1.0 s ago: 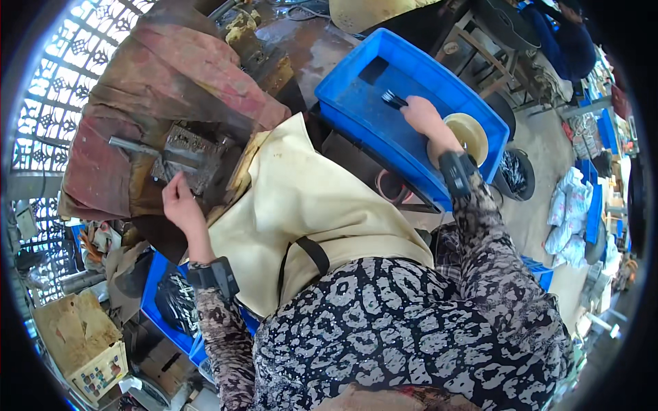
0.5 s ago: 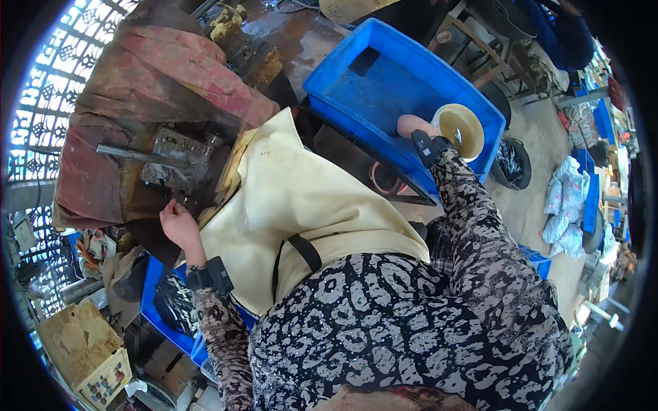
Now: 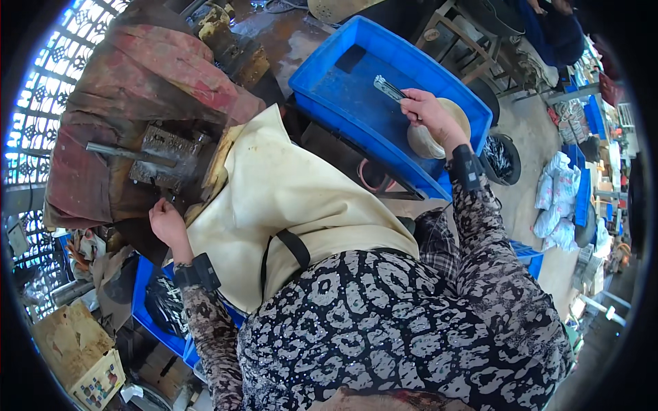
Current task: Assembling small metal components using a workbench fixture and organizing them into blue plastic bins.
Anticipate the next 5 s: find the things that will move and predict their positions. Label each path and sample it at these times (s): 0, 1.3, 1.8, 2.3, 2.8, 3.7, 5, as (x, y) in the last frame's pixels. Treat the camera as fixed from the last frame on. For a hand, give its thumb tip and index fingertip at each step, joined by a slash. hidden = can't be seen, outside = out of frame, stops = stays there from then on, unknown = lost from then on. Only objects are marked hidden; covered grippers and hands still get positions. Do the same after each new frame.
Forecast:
bundle of flat metal strips: (392, 90) (300, 108) (443, 116) (447, 92) (383, 73) (361, 68) hidden
single dark metal strip: hidden hidden (143, 159) (178, 161) (181, 141) (180, 149) (197, 153)
left hand: (165, 204)/(162, 201) (294, 113)/(294, 112) (162, 159)/(165, 165) (183, 158)/(186, 165) (196, 153)/(192, 159) (196, 160)/(192, 168) (189, 154)/(188, 159)
right hand: (400, 103)/(396, 96) (308, 132)/(302, 130) (449, 120)/(453, 121) (449, 109)/(451, 112) (370, 80)/(370, 83) (356, 63)/(366, 69) (212, 126)/(202, 109)

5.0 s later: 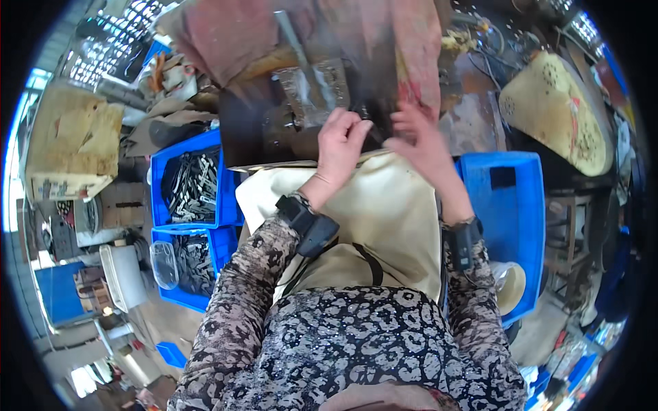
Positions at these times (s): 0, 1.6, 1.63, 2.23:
single dark metal strip: (371, 132) (261, 92) (262, 91) hidden
metal fixture with lever handle: (306, 68) (330, 62) (331, 80) (332, 159)
left hand: (366, 125)/(360, 126) (264, 124)/(270, 112) (263, 123)/(268, 112) (291, 130)/(290, 133)
right hand: (404, 130)/(410, 108) (296, 72)/(310, 65) (298, 98)/(310, 89) (333, 208)/(332, 199)

